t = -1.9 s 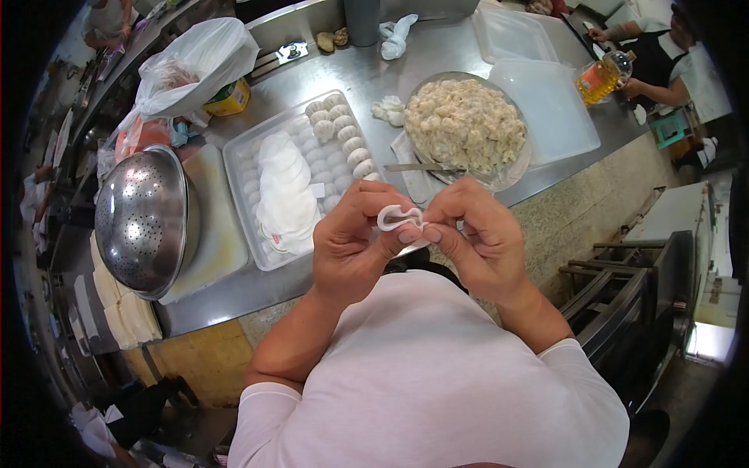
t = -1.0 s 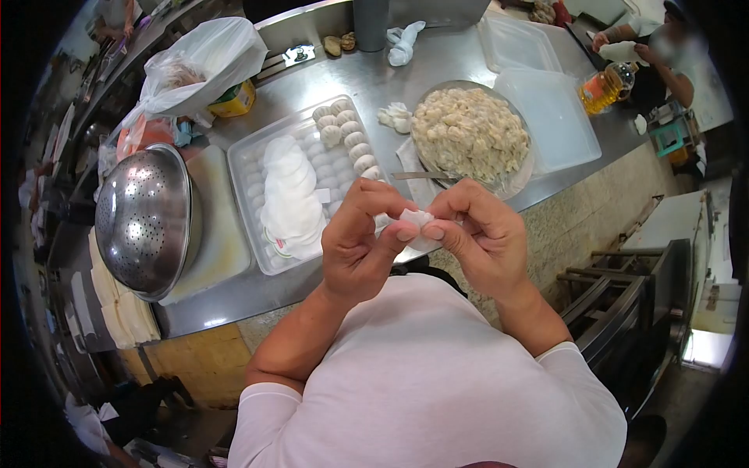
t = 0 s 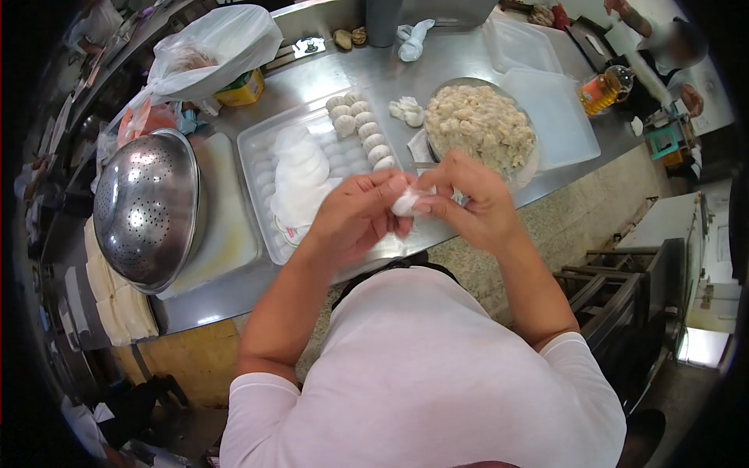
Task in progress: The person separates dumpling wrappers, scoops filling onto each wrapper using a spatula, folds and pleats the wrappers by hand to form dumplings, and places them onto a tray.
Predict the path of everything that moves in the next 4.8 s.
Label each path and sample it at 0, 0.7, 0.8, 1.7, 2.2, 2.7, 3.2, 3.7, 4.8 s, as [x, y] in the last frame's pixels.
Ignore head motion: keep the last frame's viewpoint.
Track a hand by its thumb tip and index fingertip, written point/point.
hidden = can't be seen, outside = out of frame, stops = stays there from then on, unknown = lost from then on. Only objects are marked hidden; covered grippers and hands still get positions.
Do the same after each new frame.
white pleated dumpling: [406, 202] [348, 171] [337, 153] [345, 141] [349, 136] stops
white dumpling wrapper: hidden hidden hidden [305, 212] [306, 208] [284, 212] [295, 196] [314, 202] [398, 187]
white dumpling wrapper: hidden hidden hidden hidden hidden [297, 210] [306, 194] [323, 202] [326, 195]
left hand: [397, 177]/[420, 180] [354, 173]/[346, 155] [344, 157]/[335, 140] [259, 170]/[244, 153] [265, 222]/[259, 211] [265, 205]/[254, 189] [295, 194]/[297, 179] [313, 201]/[315, 185] [304, 195]/[307, 174]
right hand: [425, 201]/[427, 183] [388, 169]/[389, 183] [396, 174]/[396, 183] [328, 170]/[320, 143] [314, 180]/[320, 163] [300, 202]/[300, 192] [312, 182]/[320, 173] [323, 195]/[327, 187] [413, 176]/[396, 166]

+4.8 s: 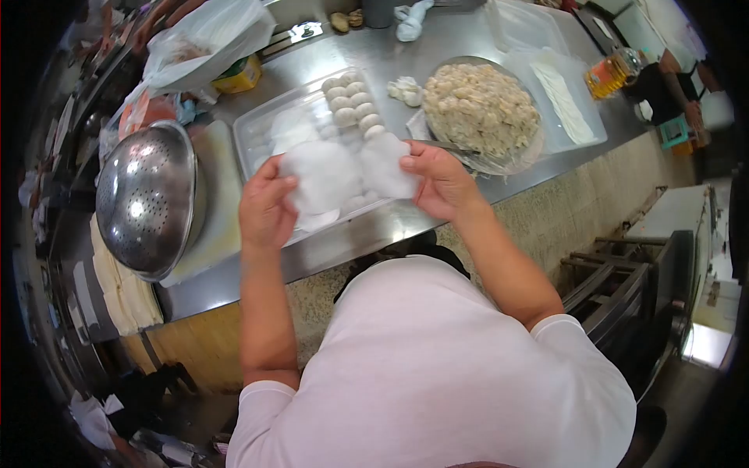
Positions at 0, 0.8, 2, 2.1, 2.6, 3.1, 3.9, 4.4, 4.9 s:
white dumpling wrapper: [389, 166] [559, 199] [534, 176] [538, 177] [539, 186] [529, 181] [477, 157] [442, 184] [430, 189]
flat metal spatula: [451, 147] hidden [511, 166] [519, 170] [530, 176] [518, 177] [426, 137] stops
left hand: [294, 177]/[297, 156] [473, 138]/[488, 130] [484, 162]/[498, 154] [485, 172]/[501, 164] [498, 184]/[517, 174] [479, 183]/[499, 174] [459, 146]/[465, 144] [467, 200]/[452, 163] [458, 204]/[448, 167]
right hand: [404, 155]/[388, 145] [575, 201]/[561, 182] [550, 165]/[533, 159] [551, 164]/[534, 159] [558, 175]/[538, 170] [551, 167]/[531, 162] [476, 183]/[472, 150] [468, 205]/[468, 147] [470, 188]/[470, 173]

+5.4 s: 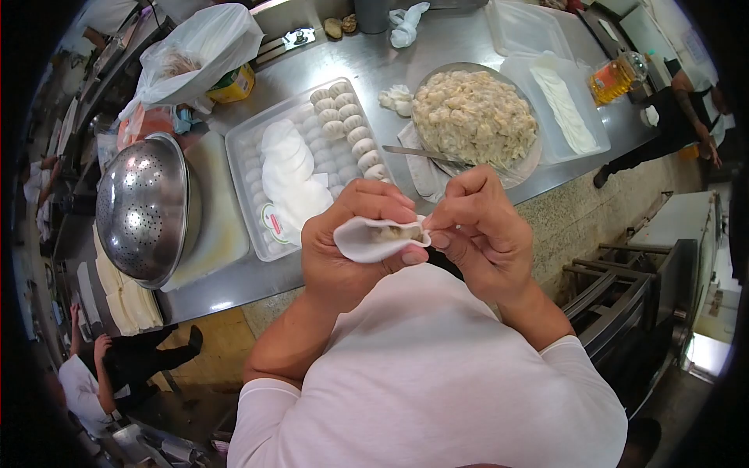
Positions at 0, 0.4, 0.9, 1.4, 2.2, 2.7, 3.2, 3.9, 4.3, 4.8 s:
white dumpling wrapper: [383, 236] [392, 233] [374, 225] [372, 222] [305, 233] [321, 197] [326, 167] [339, 142] stops
white dumpling wrapper: [304, 202] [304, 202] [304, 202] [304, 202] [304, 202] [304, 202] [304, 202] [304, 202] [297, 215] [289, 210]
left hand: [425, 256]/[410, 214] [418, 257]/[406, 218] [395, 243]/[381, 208] [378, 240]/[366, 204] [293, 241]/[285, 218] [306, 200]/[314, 175] [326, 172]/[318, 155] [314, 139]/[307, 119] [265, 209]/[260, 199] [282, 200]/[287, 190]
right hand: [428, 234]/[428, 219] [424, 234]/[423, 220] [403, 233]/[402, 217] [385, 221]/[388, 205] [297, 237]/[293, 224] [334, 189]/[341, 191] [356, 170]/[355, 176] [359, 200]/[362, 195] [305, 191]/[308, 177] [299, 176]/[310, 166]

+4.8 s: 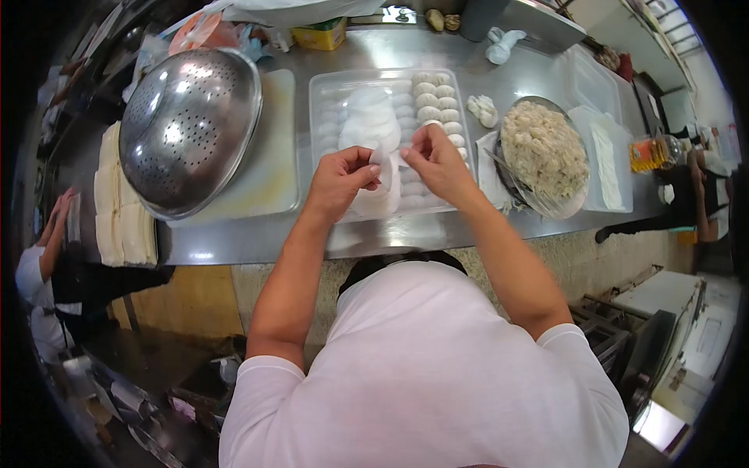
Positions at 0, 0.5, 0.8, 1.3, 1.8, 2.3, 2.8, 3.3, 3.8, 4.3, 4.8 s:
white dumpling wrapper: [384, 173] [409, 166] [414, 170] [471, 180] [566, 243] [574, 240] [571, 229] [567, 229] [564, 231] [567, 236] [568, 230]
white dumpling wrapper: [379, 178] [408, 170] [411, 173] [376, 181] stops
flat metal spatula: [503, 165] [503, 165] [503, 165] [503, 165] [537, 191] [549, 203] [559, 215] [562, 218] [558, 218] [574, 229] [573, 229]
left hand: [377, 165]/[382, 157] [402, 163]/[412, 159] [404, 166]/[415, 160] [351, 170]/[349, 152] [516, 183]/[522, 181] [539, 183]/[547, 181] [536, 213]/[549, 209] [535, 223]/[546, 221] [530, 219]/[539, 215] [549, 227]/[563, 224] [538, 229]/[556, 222]
right hand: [402, 147]/[413, 141] [414, 163]/[418, 160] [419, 159]/[421, 157] [497, 176]/[484, 156] [586, 249]/[575, 230] [594, 243]/[583, 228] [590, 225]/[578, 214] [585, 226]/[572, 216] [585, 226]/[569, 215] [590, 233]/[575, 221] [593, 228]/[576, 213]

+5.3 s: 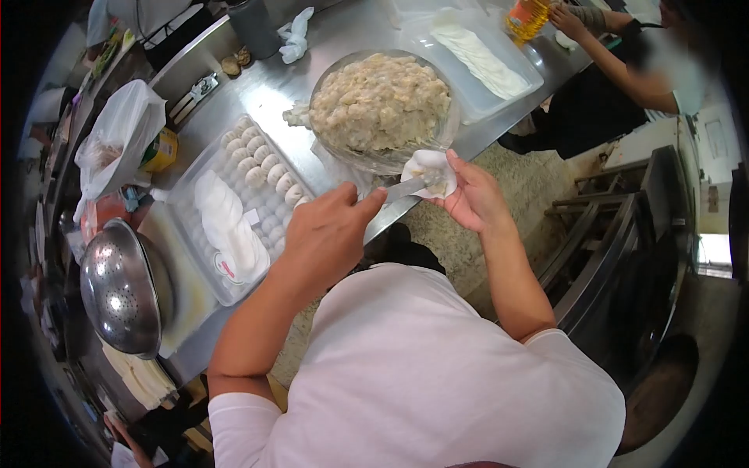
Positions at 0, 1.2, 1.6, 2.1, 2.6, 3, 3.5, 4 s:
white dumpling wrapper: [428, 174] [309, 222] [297, 238] [294, 254] [295, 251] [289, 241] [289, 237] [272, 248]
flat metal spatula: [404, 190] hidden [346, 169] stops
left hand: [353, 217]/[381, 193] [343, 233]/[326, 193] [331, 241]/[317, 208] [347, 254]/[324, 222] [334, 254]/[311, 223] [328, 252]/[315, 225] [306, 249]/[290, 224] [289, 256]/[273, 235]
right hand: [454, 149]/[427, 149] [345, 233]/[340, 169] [354, 233]/[347, 204] [342, 236]/[336, 220] [327, 242]/[327, 226] [321, 241]/[319, 228] [308, 245]/[312, 232] [286, 242]/[289, 234]

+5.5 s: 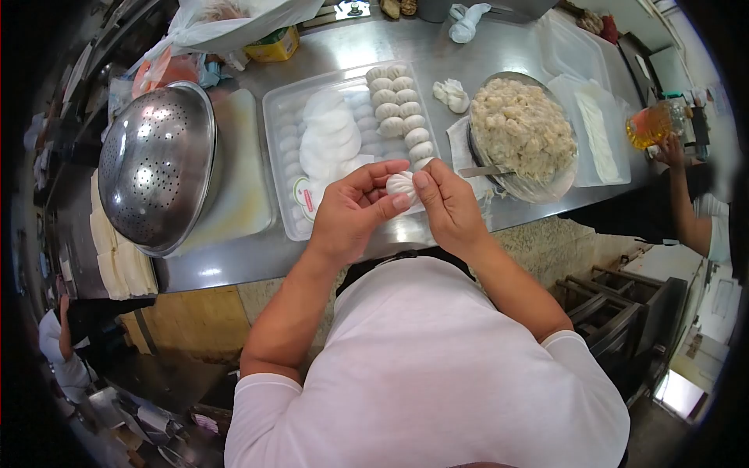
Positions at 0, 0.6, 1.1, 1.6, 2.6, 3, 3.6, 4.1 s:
white dumpling wrapper: [401, 186] [391, 145] [398, 137] stops
white dumpling wrapper: [343, 197] [343, 197] [343, 197] [343, 197] [467, 189] [529, 227] [536, 234] [528, 232]
flat metal spatula: [483, 171] [483, 171] [483, 171] [483, 171] [501, 171] [508, 171] [504, 154] [506, 164]
left hand: [403, 196]/[403, 162] [392, 151]/[395, 130] [398, 145]/[393, 124] [267, 174]/[258, 174] [479, 201]/[489, 176] [492, 183]/[498, 170] [486, 162]/[499, 152] [487, 169]/[498, 165]
right hand: [418, 173]/[422, 187] [454, 172]/[450, 171] [444, 197]/[442, 193] [343, 169]/[333, 157] [495, 163]/[465, 165] [562, 217]/[545, 205] [571, 222]/[554, 214] [559, 223]/[545, 214]

